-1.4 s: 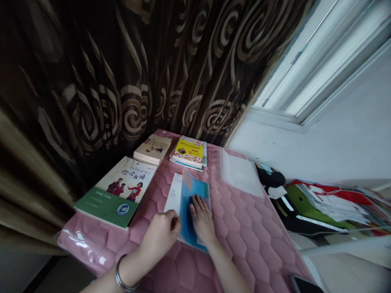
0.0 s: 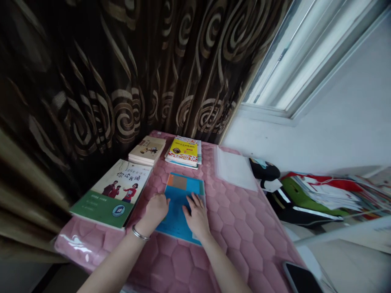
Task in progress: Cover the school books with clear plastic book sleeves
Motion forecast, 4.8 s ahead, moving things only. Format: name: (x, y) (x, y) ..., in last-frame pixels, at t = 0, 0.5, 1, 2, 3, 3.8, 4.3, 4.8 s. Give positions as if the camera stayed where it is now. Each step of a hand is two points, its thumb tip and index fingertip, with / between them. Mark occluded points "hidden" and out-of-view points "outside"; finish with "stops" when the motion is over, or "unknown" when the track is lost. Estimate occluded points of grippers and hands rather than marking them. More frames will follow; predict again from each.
blue math textbook in a clear sleeve: (182, 207) (182, 205) (185, 203) (189, 206) stops
right hand: (185, 205)/(186, 197) (200, 200)/(202, 194) (205, 191)/(208, 191) (192, 188)/(197, 180) (199, 186)/(202, 178) (176, 211)/(180, 198) (195, 214)/(198, 201) (196, 215)/(198, 202)

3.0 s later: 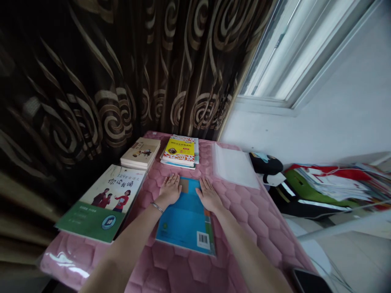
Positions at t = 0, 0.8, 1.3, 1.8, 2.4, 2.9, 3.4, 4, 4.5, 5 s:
blue math textbook in a clear sleeve: (186, 212) (187, 210) (187, 211) (185, 210) (187, 211) (187, 213) (185, 213) (187, 212) (183, 211) (173, 208)
left hand: (179, 185)/(180, 175) (170, 202)/(169, 189) (174, 206)/(171, 192) (181, 226)/(178, 208) (171, 227)/(171, 209) (173, 224)/(172, 207) (177, 185)/(175, 176) (165, 215)/(160, 208) (172, 205)/(170, 204) (191, 215)/(193, 212)
right hand: (196, 188)/(200, 179) (171, 218)/(176, 203) (192, 220)/(196, 204) (194, 220)/(195, 205) (169, 213)/(169, 199) (192, 188)/(195, 180) (192, 188)/(195, 179) (192, 188)/(194, 179) (188, 193)/(184, 188) (191, 183)/(184, 187)

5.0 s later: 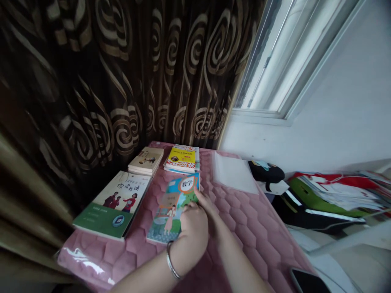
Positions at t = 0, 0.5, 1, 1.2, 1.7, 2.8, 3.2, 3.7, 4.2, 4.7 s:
blue math textbook in a clear sleeve: (177, 208) (181, 218) (183, 219) (188, 217) (193, 216) (191, 215) (194, 215) (192, 213) (192, 201) (191, 199)
left hand: (192, 213)/(195, 212) (198, 222)/(196, 208) (176, 199)/(173, 189) (180, 199)/(176, 189) (186, 200)/(182, 190) (186, 194)/(185, 185) (182, 222)/(183, 207) (182, 222)/(183, 206) (183, 207)/(183, 195) (181, 205)/(182, 193)

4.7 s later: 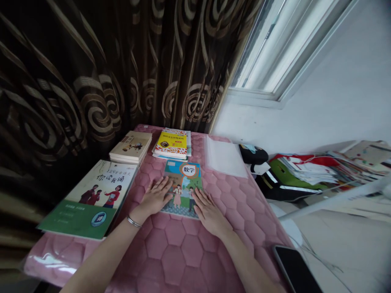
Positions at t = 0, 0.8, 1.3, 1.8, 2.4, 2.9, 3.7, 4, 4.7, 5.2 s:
left hand: (171, 195)/(172, 182) (176, 215)/(183, 202) (168, 212)/(171, 204) (163, 210)/(168, 204) (164, 210)/(168, 204) (163, 212)/(167, 205) (162, 210)/(165, 210) (163, 211)/(165, 208) (168, 216)/(171, 207) (169, 214)/(175, 207)
right hand: (194, 206)/(190, 192) (182, 214)/(181, 199) (193, 217)/(188, 207) (207, 219)/(201, 214) (196, 216)/(192, 212) (197, 209)/(195, 211) (198, 217)/(194, 214) (199, 209)/(195, 210) (191, 219)/(188, 214) (184, 215)/(183, 212)

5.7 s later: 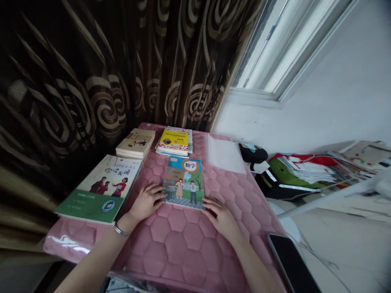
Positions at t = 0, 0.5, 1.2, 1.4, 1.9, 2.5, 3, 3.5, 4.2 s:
blue math textbook in a clear sleeve: (183, 181) (183, 182) (183, 181) (183, 182) (183, 181) (184, 184) (179, 189) (179, 187) (188, 181)
left hand: (163, 201)/(168, 196) (163, 202)/(168, 196) (167, 202)/(170, 199) (160, 200)/(165, 197) (162, 189)/(160, 184) (158, 190)/(157, 185) (152, 182)/(148, 176) unknown
right hand: (204, 209)/(201, 207) (204, 210)/(201, 207) (196, 207)/(195, 206) (205, 209)/(202, 207) (199, 198)/(199, 201) (191, 165)/(190, 163) (201, 179)/(206, 177) (203, 180)/(210, 186) (215, 188)/(215, 195)

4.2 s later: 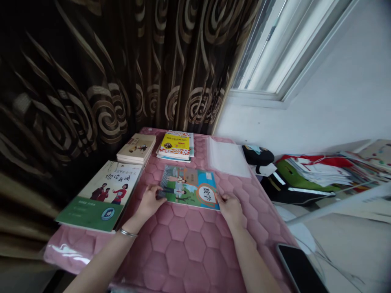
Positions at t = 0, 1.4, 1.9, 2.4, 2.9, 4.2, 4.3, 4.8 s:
left hand: (162, 197)/(162, 190) (165, 197)/(169, 193) (165, 196)/(168, 193) (177, 204)/(176, 196) (172, 200)/(174, 197) (180, 203)/(179, 197) (184, 203)/(184, 197) (157, 197)/(161, 195)
right hand: (218, 194)/(218, 201) (213, 204)/(210, 203) (214, 201)/(211, 202) (199, 206)/(201, 201) (203, 204)/(206, 202) (195, 205)/(198, 197) (192, 202)/(195, 195) (216, 207)/(213, 202)

